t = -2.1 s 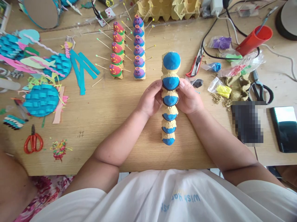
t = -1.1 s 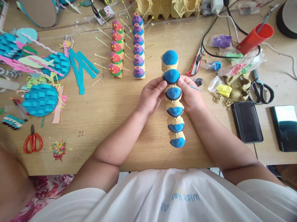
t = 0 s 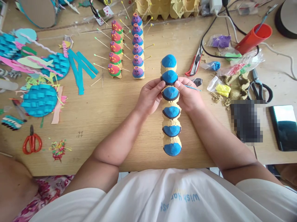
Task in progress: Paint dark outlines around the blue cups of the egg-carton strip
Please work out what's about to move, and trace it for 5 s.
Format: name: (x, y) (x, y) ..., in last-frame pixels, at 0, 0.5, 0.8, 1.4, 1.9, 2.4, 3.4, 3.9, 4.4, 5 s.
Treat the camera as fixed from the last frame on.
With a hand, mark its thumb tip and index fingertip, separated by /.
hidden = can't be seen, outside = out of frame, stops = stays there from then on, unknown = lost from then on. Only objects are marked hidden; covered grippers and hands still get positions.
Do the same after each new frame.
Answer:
egg-carton strip with blue cups: (171, 104) (170, 103) (170, 102) (169, 102) (171, 102) (170, 101) (163, 99) (162, 100) stops
thin blue paintbrush: (191, 88) (190, 88) (190, 87) (190, 88) (191, 88) (193, 88) (187, 88) (183, 85) (184, 83) (184, 85)
left hand: (165, 76)/(165, 78) (165, 77)/(164, 77) (168, 79)/(166, 79) (167, 79)/(165, 78) (164, 77)/(163, 77) (165, 76)/(167, 77) (157, 75)/(161, 83) (157, 77)/(159, 85) (155, 74)/(161, 85) (155, 74)/(160, 84)
right hand: (175, 78)/(176, 83) (174, 78)/(176, 82) (174, 78)/(176, 81) (174, 78)/(175, 82) (175, 79)/(174, 82) (179, 77)/(177, 81) (174, 80)/(176, 80) (170, 83)/(174, 85) stops

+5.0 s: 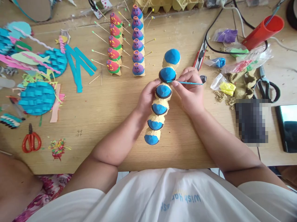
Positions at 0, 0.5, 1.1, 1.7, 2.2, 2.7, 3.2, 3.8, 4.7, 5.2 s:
left hand: (156, 71)/(161, 82) (159, 69)/(165, 81) (162, 73)/(164, 81) (159, 74)/(162, 81) (158, 73)/(159, 81) (160, 75)/(158, 83) (159, 74)/(160, 83) (155, 70)/(160, 84) (155, 68)/(161, 86) (159, 66)/(162, 85)
right hand: (172, 81)/(177, 83) (171, 87)/(175, 85) (172, 85)/(175, 85) (173, 84)/(174, 84) (175, 83)/(176, 84) (171, 84)/(175, 85) (171, 85)/(174, 85) (173, 84)/(175, 83) (170, 87)/(172, 86) (171, 87)/(172, 85)

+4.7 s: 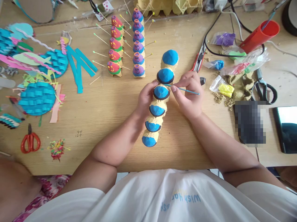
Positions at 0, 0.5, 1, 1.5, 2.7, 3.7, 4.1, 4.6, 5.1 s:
egg-carton strip with blue cups: (160, 101) (159, 101) (159, 101) (157, 101) (162, 102) (164, 103) (164, 103) stops
left hand: (156, 70)/(161, 87) (159, 68)/(162, 87) (159, 71)/(161, 86) (158, 74)/(158, 89) (161, 78)/(158, 87) (163, 81)/(158, 88) (163, 84)/(159, 88) (164, 85)/(160, 89) (165, 87)/(162, 90)

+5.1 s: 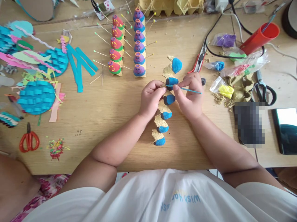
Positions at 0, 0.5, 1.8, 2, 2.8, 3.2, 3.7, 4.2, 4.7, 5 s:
egg-carton strip with blue cups: (166, 105) (166, 105) (171, 100) (171, 100) (171, 100) (171, 100) (171, 100) (172, 101) (171, 104) (172, 105)
thin blue paintbrush: (185, 89) (187, 90) (195, 89) (194, 89) (193, 88) (193, 89) (194, 89) hidden hidden hidden
left hand: (165, 87)/(163, 90) (166, 87)/(163, 91) (168, 76)/(168, 82) (169, 75)/(169, 81) (167, 77)/(167, 76) (169, 80)/(167, 78) (164, 76)/(166, 76) (162, 75)/(165, 79) (166, 76)/(170, 82) (165, 78)/(169, 81)
right hand: (174, 86)/(174, 88) (174, 85)/(176, 88) (182, 78)/(176, 82) (182, 78)/(176, 82) (180, 76)/(176, 80) (179, 75)/(176, 80) (180, 74)/(175, 80) (179, 74)/(173, 80) (179, 76)/(177, 83) (181, 75)/(176, 81)

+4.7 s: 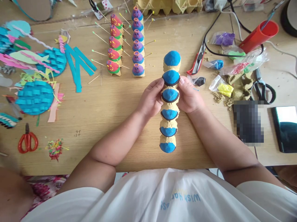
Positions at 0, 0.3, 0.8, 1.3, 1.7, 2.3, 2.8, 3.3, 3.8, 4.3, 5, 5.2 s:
egg-carton strip with blue cups: (170, 103) (171, 104) (173, 103) (171, 101) (172, 101) (169, 102) (169, 101) (176, 99) (169, 98) (165, 103) (167, 105) (168, 105)
thin blue paintbrush: hidden hidden hidden hidden (191, 88) (187, 87) (188, 87) (191, 85) (196, 77) (189, 80) stops
left hand: (164, 75)/(169, 81) (164, 77)/(168, 80) (164, 74)/(166, 81) (159, 75)/(167, 79) (158, 72)/(164, 77) (152, 73)/(163, 74) (156, 71)/(165, 76) (167, 76)/(165, 81) (155, 70)/(163, 78) (158, 71)/(166, 83) (162, 72)/(166, 83) (162, 71)/(169, 80)
right hand: (178, 75)/(177, 81) (180, 73)/(175, 80) (180, 74)/(176, 80) (177, 77)/(173, 79) (176, 78)/(173, 80) (173, 79)/(172, 82) (175, 79)/(172, 82) (177, 74)/(174, 77) (192, 66)/(182, 70) (182, 73)/(180, 79) (180, 78)/(179, 82) (180, 77)/(181, 81)

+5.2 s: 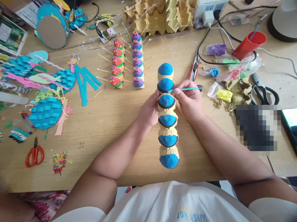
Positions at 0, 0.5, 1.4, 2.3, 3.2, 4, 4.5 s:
thin blue paintbrush: (185, 89) (184, 90) (184, 95) stops
left hand: (160, 83)/(166, 91) (157, 83)/(165, 90) (162, 85)/(159, 97) stops
right hand: (176, 87)/(178, 91) (176, 88)/(178, 92) (170, 96)/(175, 97) (169, 96)/(175, 98) (172, 94)/(175, 94) stops

